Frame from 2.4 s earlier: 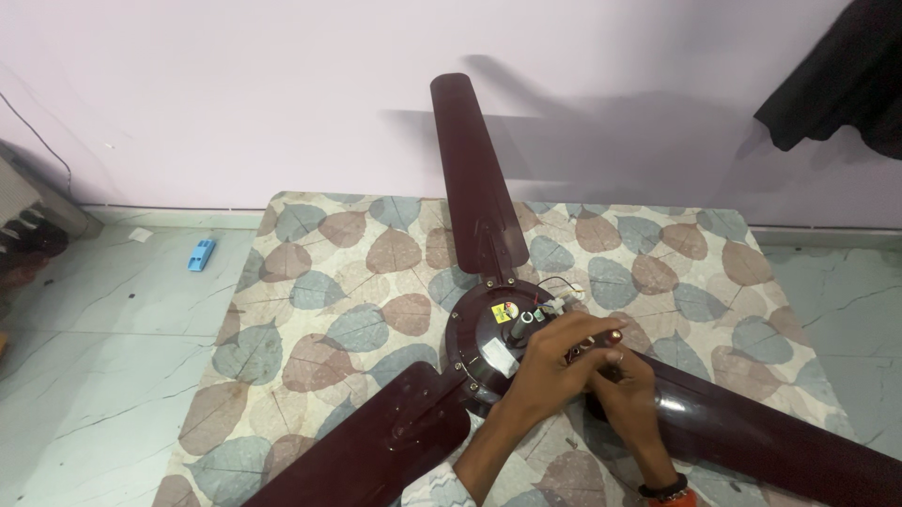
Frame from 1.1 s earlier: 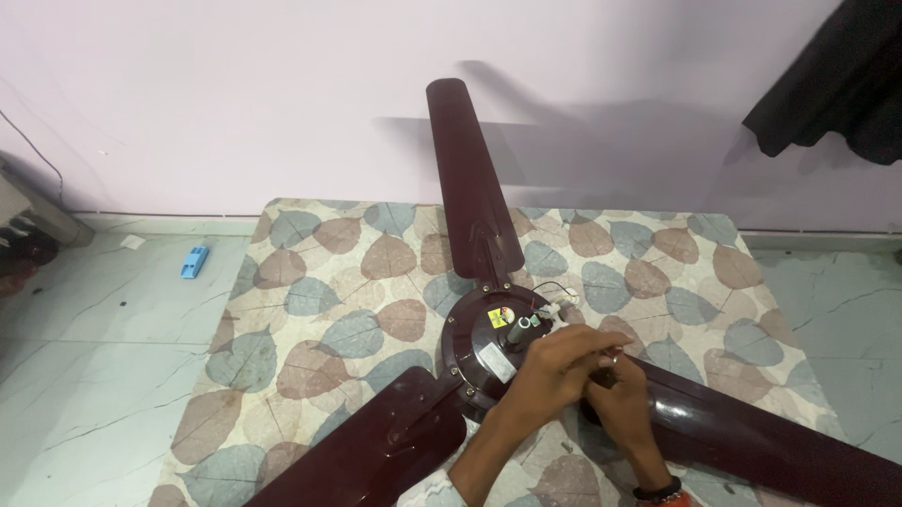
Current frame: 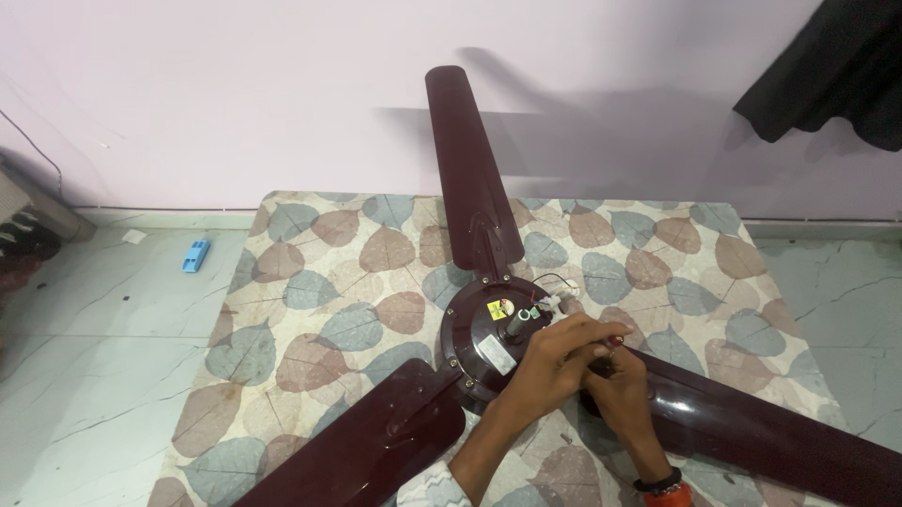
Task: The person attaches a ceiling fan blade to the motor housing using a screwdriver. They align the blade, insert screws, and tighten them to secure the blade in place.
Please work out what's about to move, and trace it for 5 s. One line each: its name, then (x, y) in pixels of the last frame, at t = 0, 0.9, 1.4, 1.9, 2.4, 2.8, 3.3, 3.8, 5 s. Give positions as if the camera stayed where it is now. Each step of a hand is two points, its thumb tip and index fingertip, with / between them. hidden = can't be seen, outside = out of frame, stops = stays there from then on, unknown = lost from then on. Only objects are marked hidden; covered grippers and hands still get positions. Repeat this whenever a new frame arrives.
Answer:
left hand: (603, 349)/(625, 328) (602, 347)/(617, 314) (605, 340)/(624, 323) (597, 341)/(614, 319) (613, 360)/(604, 325) (598, 348)/(606, 320) (600, 346)/(610, 315) (587, 329)/(613, 309) (595, 341)/(609, 315)

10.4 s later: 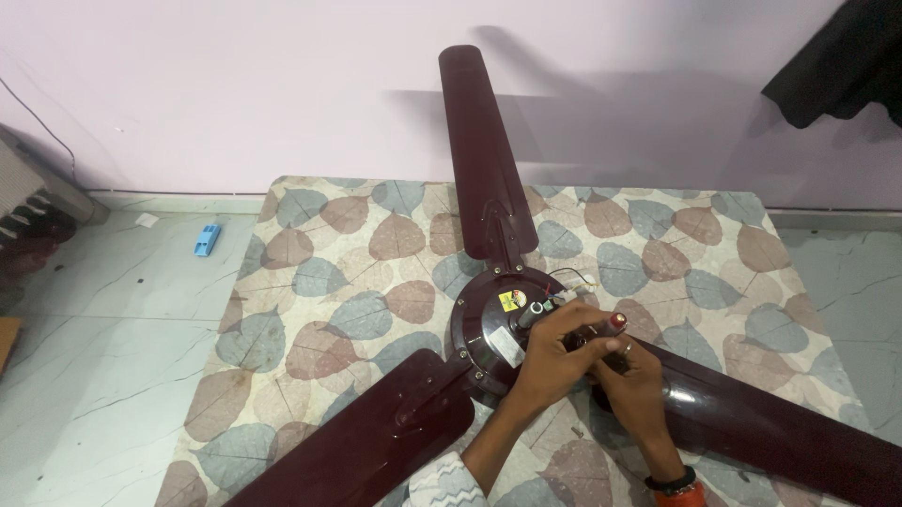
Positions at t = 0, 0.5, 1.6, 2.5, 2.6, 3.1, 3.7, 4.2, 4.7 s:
left hand: (617, 347)/(618, 322) (604, 330)/(613, 307) (606, 332)/(619, 315) (615, 341)/(620, 315) (614, 339)/(619, 315) (614, 339)/(618, 316) (607, 335)/(617, 316) (598, 328)/(608, 312) (608, 340)/(609, 313)

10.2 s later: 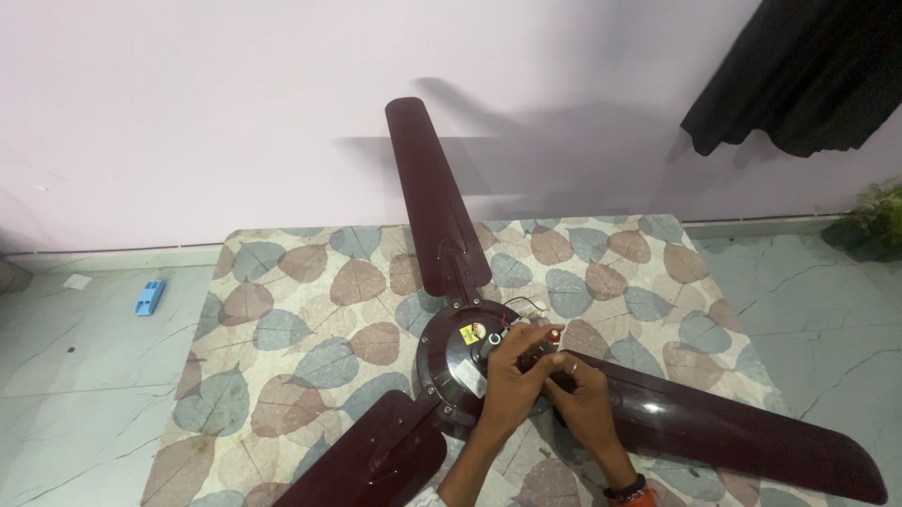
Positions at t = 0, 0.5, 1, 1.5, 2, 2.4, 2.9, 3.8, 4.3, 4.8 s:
screwdriver with red-capped handle: (538, 351) (538, 350) (549, 351) (551, 356) (545, 354) (550, 356) (555, 358) (550, 358) stops

